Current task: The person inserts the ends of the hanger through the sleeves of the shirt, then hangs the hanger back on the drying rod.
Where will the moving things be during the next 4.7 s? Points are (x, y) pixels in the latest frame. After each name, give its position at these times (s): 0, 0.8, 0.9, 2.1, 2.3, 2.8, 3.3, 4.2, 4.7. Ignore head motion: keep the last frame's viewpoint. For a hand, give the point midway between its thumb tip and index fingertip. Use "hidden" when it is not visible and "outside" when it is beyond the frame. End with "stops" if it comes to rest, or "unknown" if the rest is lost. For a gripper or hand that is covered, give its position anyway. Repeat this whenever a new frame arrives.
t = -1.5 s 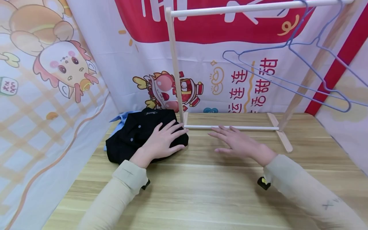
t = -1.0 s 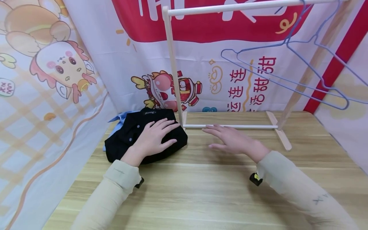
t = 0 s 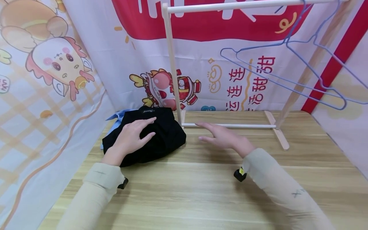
left hand: (153, 126) (140, 122) (138, 120) (120, 122) (119, 124) (118, 130) (120, 131) (121, 134) (122, 135)
right hand: (193, 130) (185, 126) (183, 126) (176, 126) (175, 127) (170, 129) (167, 132) stops

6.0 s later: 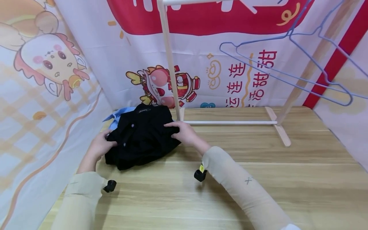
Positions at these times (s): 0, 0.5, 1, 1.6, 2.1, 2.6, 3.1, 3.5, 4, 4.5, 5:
black button-up shirt: (143, 137) (144, 136) (144, 137) (145, 136) (147, 136) (146, 138) (145, 139) (145, 139) (145, 140) (145, 139) (152, 143)
left hand: (114, 136) (118, 130) (120, 135) (118, 132) (119, 132) (122, 133) (124, 132) (126, 130) (123, 128) (125, 128) (132, 131)

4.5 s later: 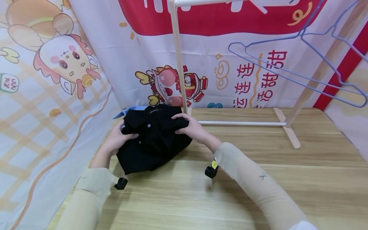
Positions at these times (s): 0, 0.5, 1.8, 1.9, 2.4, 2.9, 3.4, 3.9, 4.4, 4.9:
black button-up shirt: (154, 138) (160, 141) (186, 151) (190, 152) (202, 157) (214, 158) (225, 155) (224, 155) (223, 161) (222, 168)
left hand: (134, 126) (141, 130) (166, 136) (168, 137) (179, 141) (191, 139) (202, 133) (202, 132) (201, 140) (198, 147)
right hand: (171, 124) (178, 127) (207, 141) (209, 142) (222, 146) (235, 148) (246, 146) (245, 147) (243, 157) (244, 167)

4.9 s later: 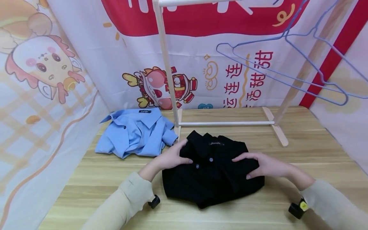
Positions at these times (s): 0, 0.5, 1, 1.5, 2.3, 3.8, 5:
left hand: (189, 149) (186, 149) (179, 142) (187, 133) (199, 145) (183, 143) (172, 131)
right hand: (235, 168) (238, 168) (246, 156) (243, 146) (232, 152) (240, 146) (251, 138)

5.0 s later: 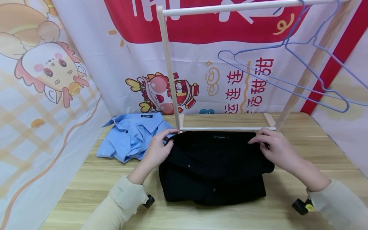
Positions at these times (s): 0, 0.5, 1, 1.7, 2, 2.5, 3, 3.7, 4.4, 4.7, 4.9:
black button-up shirt: (215, 167) (215, 167) (214, 172) (213, 166) (212, 165) (212, 165) (212, 165) (217, 154) (214, 167) stops
left hand: (174, 135) (174, 135) (176, 138) (172, 133) (171, 131) (178, 135) (178, 136) (167, 118) (174, 128) stops
right hand: (252, 143) (248, 138) (242, 143) (246, 132) (245, 130) (244, 126) (244, 126) (257, 111) (247, 137) (243, 152) (248, 149)

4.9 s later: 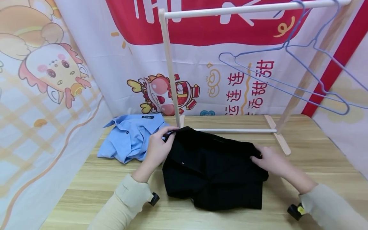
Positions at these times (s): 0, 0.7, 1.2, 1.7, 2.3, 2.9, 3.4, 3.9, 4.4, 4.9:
black button-up shirt: (214, 169) (219, 161) (224, 158) (220, 166) (220, 170) (219, 171) (218, 168) (217, 168) (218, 170) (216, 167)
left hand: (174, 130) (171, 127) (174, 128) (177, 136) (181, 153) (184, 156) (179, 140) (178, 139) (173, 148) (168, 137)
right hand: (248, 151) (264, 132) (269, 123) (257, 137) (255, 137) (255, 136) (255, 139) (255, 139) (252, 141) (253, 143)

